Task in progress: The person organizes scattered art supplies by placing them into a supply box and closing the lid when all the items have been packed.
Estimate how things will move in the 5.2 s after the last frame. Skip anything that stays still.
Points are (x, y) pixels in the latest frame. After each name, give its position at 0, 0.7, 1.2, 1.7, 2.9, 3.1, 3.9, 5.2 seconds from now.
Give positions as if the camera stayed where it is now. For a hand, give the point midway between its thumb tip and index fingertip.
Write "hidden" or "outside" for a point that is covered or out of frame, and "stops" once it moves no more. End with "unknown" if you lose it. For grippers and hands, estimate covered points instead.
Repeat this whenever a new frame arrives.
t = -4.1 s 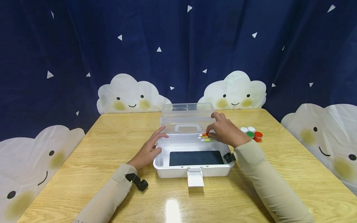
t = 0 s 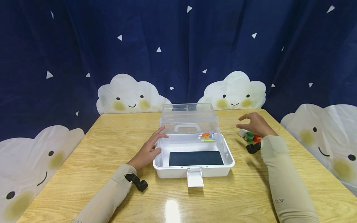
white paint jar: (243, 132) (243, 132) (243, 132) (243, 132) (244, 131) (244, 131) (243, 130) (241, 121)
right hand: (238, 123) (241, 124) (240, 126) (242, 128) (243, 130) (243, 130) (242, 130) (239, 121)

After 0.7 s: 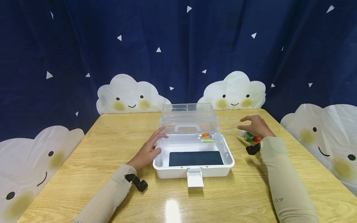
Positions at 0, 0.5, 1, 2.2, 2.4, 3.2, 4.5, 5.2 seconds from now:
white paint jar: (243, 133) (243, 133) (243, 133) (243, 131) (243, 131) (243, 130) (241, 121) (240, 116)
right hand: (240, 124) (240, 126) (242, 128) (243, 130) (243, 130) (242, 130) (239, 121) (239, 116)

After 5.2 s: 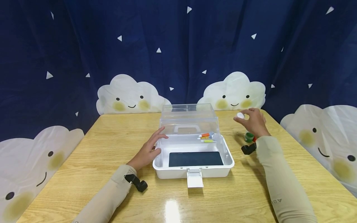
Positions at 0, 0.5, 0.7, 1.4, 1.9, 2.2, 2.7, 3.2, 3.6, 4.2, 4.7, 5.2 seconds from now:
white paint jar: (240, 116) (238, 113) (236, 111) (232, 110) (227, 108) (223, 107) (218, 108) (215, 111) (214, 112) (212, 113) stops
right hand: (239, 116) (236, 113) (235, 111) (230, 110) (225, 108) (221, 107) (216, 108) (212, 111) (212, 113) stops

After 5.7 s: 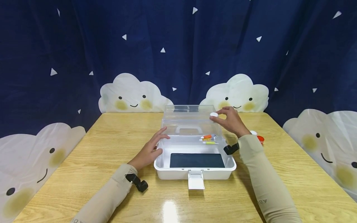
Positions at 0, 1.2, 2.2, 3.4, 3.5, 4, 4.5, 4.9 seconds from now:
right hand: (215, 116) (217, 116) (224, 114) (236, 116) (237, 116) (242, 121) (247, 126) (248, 129)

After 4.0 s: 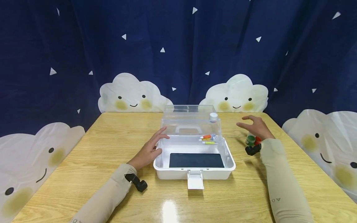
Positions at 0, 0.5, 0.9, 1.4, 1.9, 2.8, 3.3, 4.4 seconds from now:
right hand: (242, 121) (246, 126) (248, 129) (248, 131) (249, 134) (251, 137) (251, 136) (252, 130)

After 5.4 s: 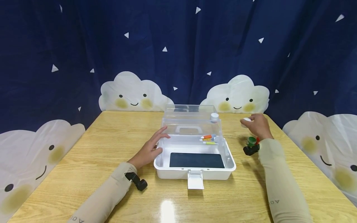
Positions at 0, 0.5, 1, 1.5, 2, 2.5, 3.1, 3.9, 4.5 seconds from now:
white paint jar: (247, 121) (240, 118) (233, 112) (227, 109) (219, 107) (212, 107) (206, 109) (204, 112) (203, 113)
right hand: (245, 121) (240, 117) (232, 110) (226, 110) (217, 107) (211, 107) (205, 110) (201, 114) (201, 115)

